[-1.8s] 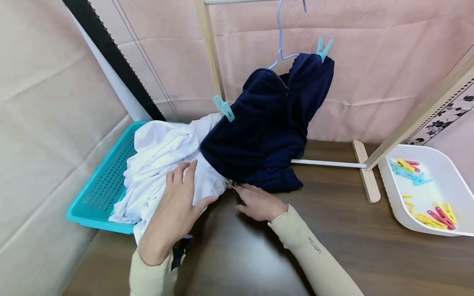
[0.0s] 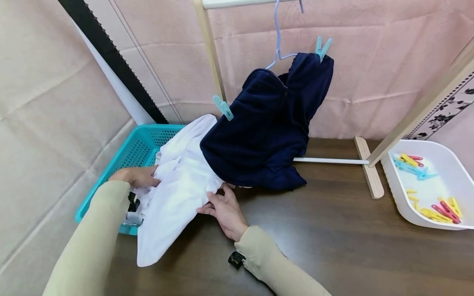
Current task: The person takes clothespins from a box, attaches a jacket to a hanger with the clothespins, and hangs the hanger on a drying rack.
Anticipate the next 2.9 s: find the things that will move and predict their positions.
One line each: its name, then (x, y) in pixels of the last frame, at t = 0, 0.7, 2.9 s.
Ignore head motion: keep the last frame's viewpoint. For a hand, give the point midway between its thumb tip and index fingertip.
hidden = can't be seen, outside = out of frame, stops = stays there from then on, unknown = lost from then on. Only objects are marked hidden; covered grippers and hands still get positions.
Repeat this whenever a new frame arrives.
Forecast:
white zip jacket: (178, 185) (153, 171) hidden
left hand: (163, 172) (107, 149) unknown
right hand: (206, 189) (190, 195) unknown

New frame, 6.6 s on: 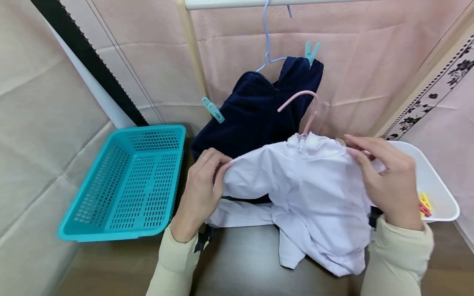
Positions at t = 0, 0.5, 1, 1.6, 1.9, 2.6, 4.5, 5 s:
pink hanger: (305, 132) (289, 124) (290, 125) (292, 126) (295, 128) (300, 136) (296, 129) (297, 129)
yellow clothespin: hidden hidden hidden (390, 184) (406, 161) (381, 156) (373, 146) (374, 147)
left hand: (231, 164) (219, 159) stops
right hand: (348, 145) (412, 185) (392, 196) (393, 186) (405, 160) (391, 147) (400, 199) (400, 183)

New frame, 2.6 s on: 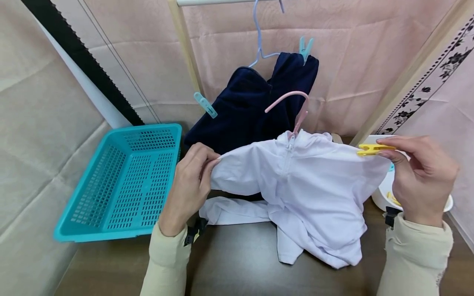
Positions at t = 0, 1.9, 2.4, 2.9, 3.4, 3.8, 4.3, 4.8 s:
white zip jacket: (307, 189) (309, 186) (308, 186) (309, 187) (307, 189) (302, 200) (304, 201) (305, 195)
pink hanger: (295, 132) (291, 125) (292, 125) (294, 125) (296, 124) (303, 111) (299, 127) (311, 107)
yellow clothespin: (375, 150) (367, 140) (367, 141) (368, 141) (370, 141) (372, 141) (370, 141) (379, 140)
yellow clothespin: hidden hidden (391, 188) (411, 154) (335, 152) (244, 147) (227, 152) (229, 152)
right hand: (384, 141) (395, 192) (395, 177) (409, 154) (336, 152) (242, 153) (226, 156) (284, 141)

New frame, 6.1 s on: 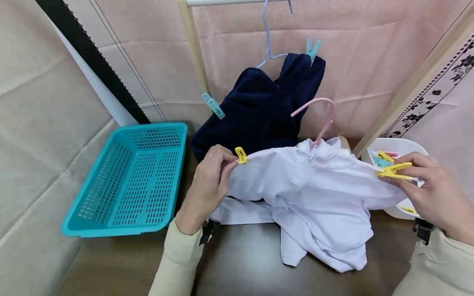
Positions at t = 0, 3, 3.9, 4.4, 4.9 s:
white zip jacket: (315, 193) (367, 171) (361, 127) (330, 139) (312, 143)
pink hanger: (318, 139) hidden hidden (349, 45) (344, 46)
yellow clothespin: (394, 171) hidden (369, 131) (294, 121) (277, 116)
yellow clothespin: (241, 155) hidden (429, 17) (377, 40) (382, 42)
left hand: (235, 162) (302, 238) (277, 170) (260, 159) (239, 141)

